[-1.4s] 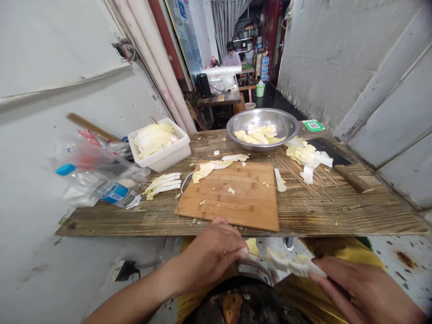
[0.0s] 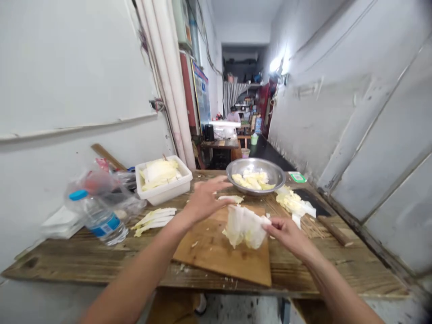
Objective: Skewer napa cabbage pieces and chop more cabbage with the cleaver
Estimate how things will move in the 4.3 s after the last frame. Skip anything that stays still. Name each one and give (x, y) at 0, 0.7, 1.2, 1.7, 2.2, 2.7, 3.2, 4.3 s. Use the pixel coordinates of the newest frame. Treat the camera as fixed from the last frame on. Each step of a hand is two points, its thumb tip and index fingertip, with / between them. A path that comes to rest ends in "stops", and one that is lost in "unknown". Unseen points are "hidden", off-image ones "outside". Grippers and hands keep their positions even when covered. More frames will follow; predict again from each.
skewer of cabbage leaves: (246, 227) (228, 199) (159, 166) (158, 177) stops
long white cabbage leaf: (212, 203) (212, 203) (212, 203) (212, 203) (212, 203) (214, 202) (214, 193) (222, 205)
left hand: (233, 201)/(231, 193) (206, 195)/(223, 203) unknown
right hand: (259, 225)/(265, 236) (241, 200)/(249, 209) (173, 163)/(174, 169) (158, 163)/(160, 165) (263, 202)/(266, 202) (278, 214)/(281, 212) (285, 215)/(284, 218) (235, 196)/(236, 200)

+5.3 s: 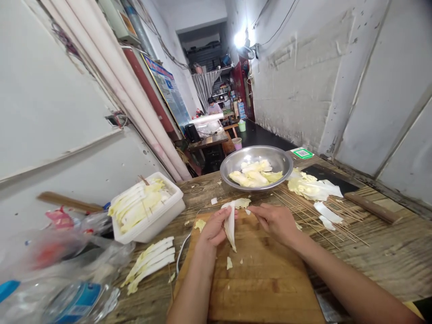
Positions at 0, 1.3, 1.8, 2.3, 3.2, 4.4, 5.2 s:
bamboo skewer: (242, 208) (245, 210) (245, 212) (246, 210) hidden (255, 206) (261, 203)
long white cabbage leaf: (230, 225) (233, 228) (235, 232) (228, 230) hidden (245, 223) (250, 220)
thin yellow cabbage leaf: (200, 224) (200, 224) (200, 224) (200, 224) (207, 238) (223, 212) (203, 228)
left hand: (235, 207)/(235, 209) (239, 212)/(239, 214) (243, 215)/(244, 218) (234, 210)/(237, 214) (212, 241)/(215, 237) (220, 199)/(219, 199) (233, 209)/(229, 200)
right hand: (256, 212)/(248, 210) (257, 217)/(248, 215) (248, 219)/(247, 218) (255, 214)/(250, 215) unknown

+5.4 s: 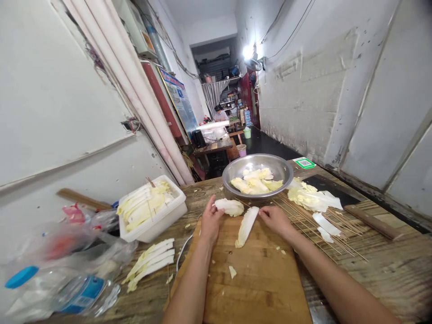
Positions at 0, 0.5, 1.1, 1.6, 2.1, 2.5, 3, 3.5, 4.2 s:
bamboo skewer: (259, 210) (237, 211) (236, 214) (237, 216) (237, 218) (238, 218) (254, 205) (304, 215) (290, 223)
long white cabbage leaf: (247, 226) (241, 231) (248, 236) (250, 238) (252, 240) (252, 241) (262, 221) (293, 226) (289, 229)
pale cabbage wedge: (229, 207) (222, 223) (218, 226) (218, 227) (219, 230) (221, 232) (217, 230) (225, 249) (227, 254)
left hand: (224, 207)/(215, 195) (222, 207)/(222, 203) (221, 208)/(224, 212) (223, 212)/(225, 213) (225, 214)/(228, 216) (228, 215)/(229, 218) (222, 211)/(225, 214) (241, 230)/(244, 232) (247, 241)/(252, 241)
right hand: (255, 212)/(257, 213) (251, 217)/(251, 217) (257, 217)/(258, 220) (258, 218)/(261, 221) (258, 219)/(262, 222) (259, 219)/(263, 223) (272, 207)/(273, 209) (308, 214)/(310, 211) (254, 189)/(253, 185)

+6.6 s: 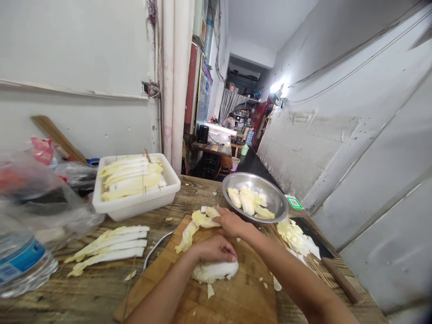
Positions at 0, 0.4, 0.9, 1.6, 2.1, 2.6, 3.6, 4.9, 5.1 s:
leafy cabbage chunk: (206, 217) (219, 213) stops
large yellow cabbage chunk: (247, 202) (246, 198) (249, 190) (201, 210) (190, 230) (190, 235) stops
yellow-white cabbage wedge: (234, 196) (234, 196) (234, 196) (234, 196) (234, 196) (234, 196) (242, 191) (218, 228) (218, 228)
small cabbage heart: hidden hidden hidden (253, 193) (253, 193) (253, 193) hidden (246, 187) (253, 183)
right hand: (213, 227)/(211, 217) (245, 199)/(247, 195) (249, 194)/(250, 194) (203, 213)/(205, 211) (201, 218)/(203, 214) (248, 197)/(250, 194) (241, 181)/(242, 179) (243, 184)/(244, 183) (251, 192)/(249, 188)

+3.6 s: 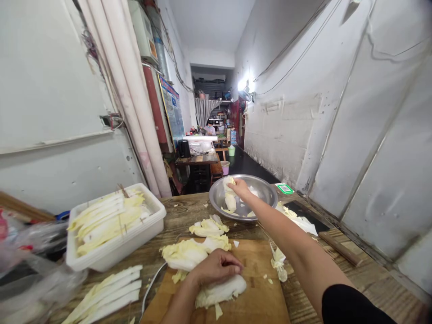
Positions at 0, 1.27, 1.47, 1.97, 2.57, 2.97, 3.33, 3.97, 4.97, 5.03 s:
yellow-white cabbage wedge: (230, 195) (209, 242) stops
small cabbage heart: hidden (231, 191) (235, 186) (238, 231) (243, 230) (243, 230) (237, 234) (249, 254) (262, 268) (262, 267)
cleaver with wooden handle: (312, 223) (312, 223) (312, 223) (312, 223) (312, 223) (312, 223) (312, 223) (315, 223) (306, 281) (306, 283)
left hand: (242, 271)/(244, 271) (241, 272)/(244, 271) (241, 272)/(244, 270) (240, 272)/(244, 271) (240, 271)/(243, 271) (242, 270)/(244, 270) (239, 255)/(245, 231) (246, 264)/(253, 251) (268, 279)/(263, 264) (268, 278)/(263, 265)
right hand: (225, 186)/(226, 183) (228, 188)/(229, 187) (235, 195)/(233, 191) (243, 235)/(242, 226) (255, 233)/(256, 228) (249, 234)/(250, 226) (267, 240)/(267, 236) (321, 239)/(321, 233) outside outside

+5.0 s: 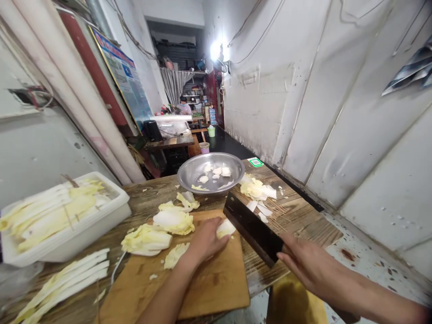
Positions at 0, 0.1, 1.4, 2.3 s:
small cabbage heart: (225, 229) (225, 228) (223, 228) (207, 215)
cleaver with wooden handle: (253, 229) (252, 231) (241, 227) (282, 185)
left hand: (228, 235)/(226, 225) (228, 235)/(226, 226) (223, 233)/(222, 222) (211, 218)/(203, 209)
right hand: (280, 251)/(284, 255) (279, 256)/(282, 260) (262, 245)/(262, 246) (286, 199)/(289, 195)

